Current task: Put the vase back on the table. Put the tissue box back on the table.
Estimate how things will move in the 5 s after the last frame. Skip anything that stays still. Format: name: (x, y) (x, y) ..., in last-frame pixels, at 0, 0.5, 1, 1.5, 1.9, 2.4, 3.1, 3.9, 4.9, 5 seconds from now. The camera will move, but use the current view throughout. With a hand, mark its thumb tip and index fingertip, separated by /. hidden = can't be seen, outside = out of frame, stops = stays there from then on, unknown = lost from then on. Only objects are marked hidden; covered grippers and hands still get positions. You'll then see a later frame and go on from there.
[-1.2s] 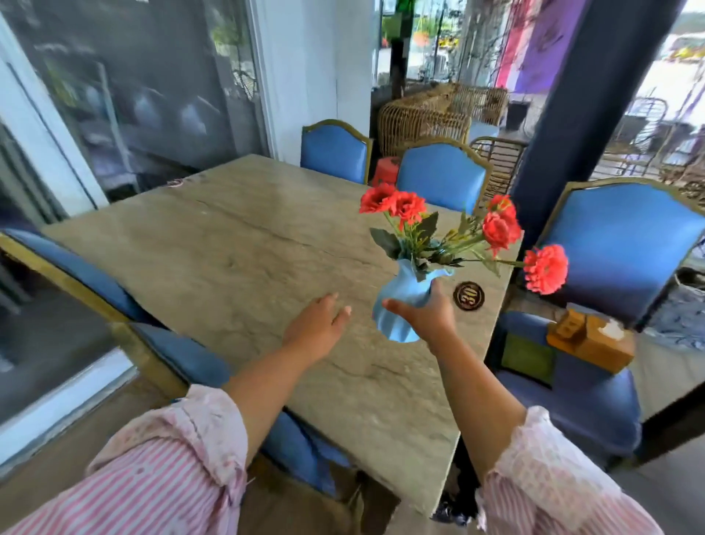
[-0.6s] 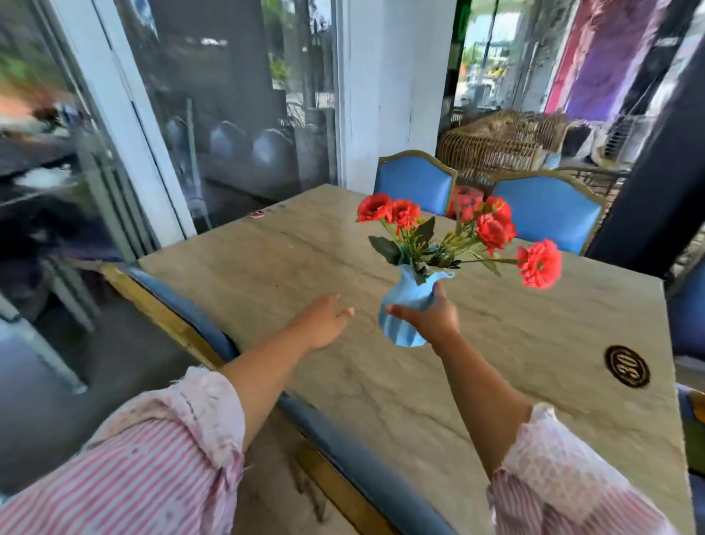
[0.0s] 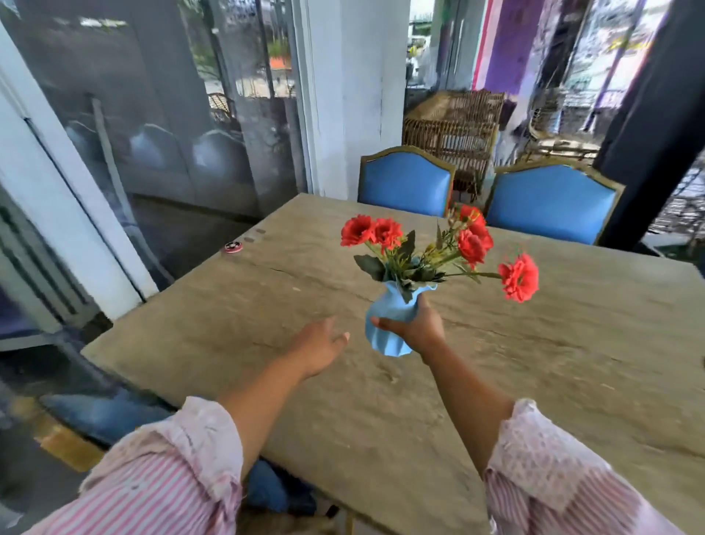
light blue vase with red flowers: (394, 310) (370, 271) (367, 264) stops
left hand: (347, 333)/(332, 316) (328, 320)/(329, 300) (333, 330)/(330, 307) (333, 330)/(329, 306) (334, 332)/(332, 311) (511, 370)/(491, 345) outside outside outside outside
right hand: (374, 316)/(406, 306) (352, 274)/(380, 271) (348, 266)/(380, 258) (351, 265)/(388, 251) (373, 301)/(392, 296) (532, 371)/(533, 373) outside outside outside outside

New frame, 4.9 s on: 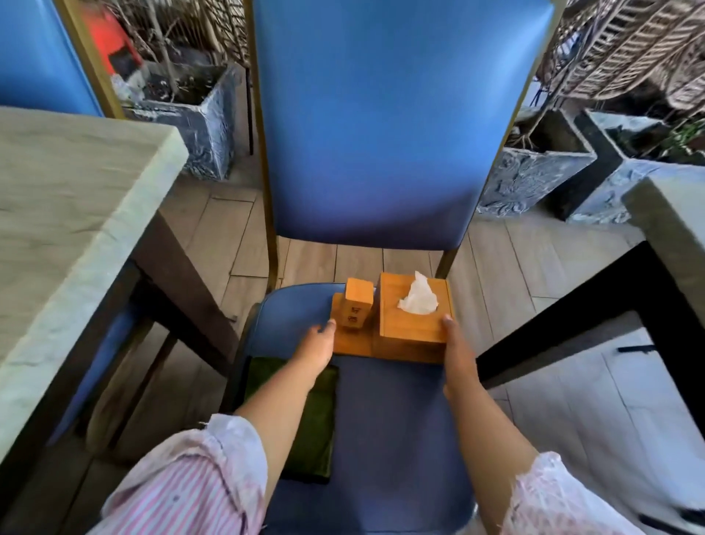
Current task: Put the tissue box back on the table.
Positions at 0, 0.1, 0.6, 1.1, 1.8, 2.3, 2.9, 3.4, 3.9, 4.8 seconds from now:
wooden tissue box with toothpick holder: (394, 320) (395, 319) (387, 320) (241, 478) hidden hidden hidden hidden hidden hidden
left hand: (331, 316)/(322, 325) (329, 315)/(325, 328) (316, 330)/(312, 344) outside/(27, 522) unknown
right hand: (447, 317)/(446, 321) (447, 314)/(446, 318) (443, 306)/(449, 307) (422, 435)/(423, 373) unknown

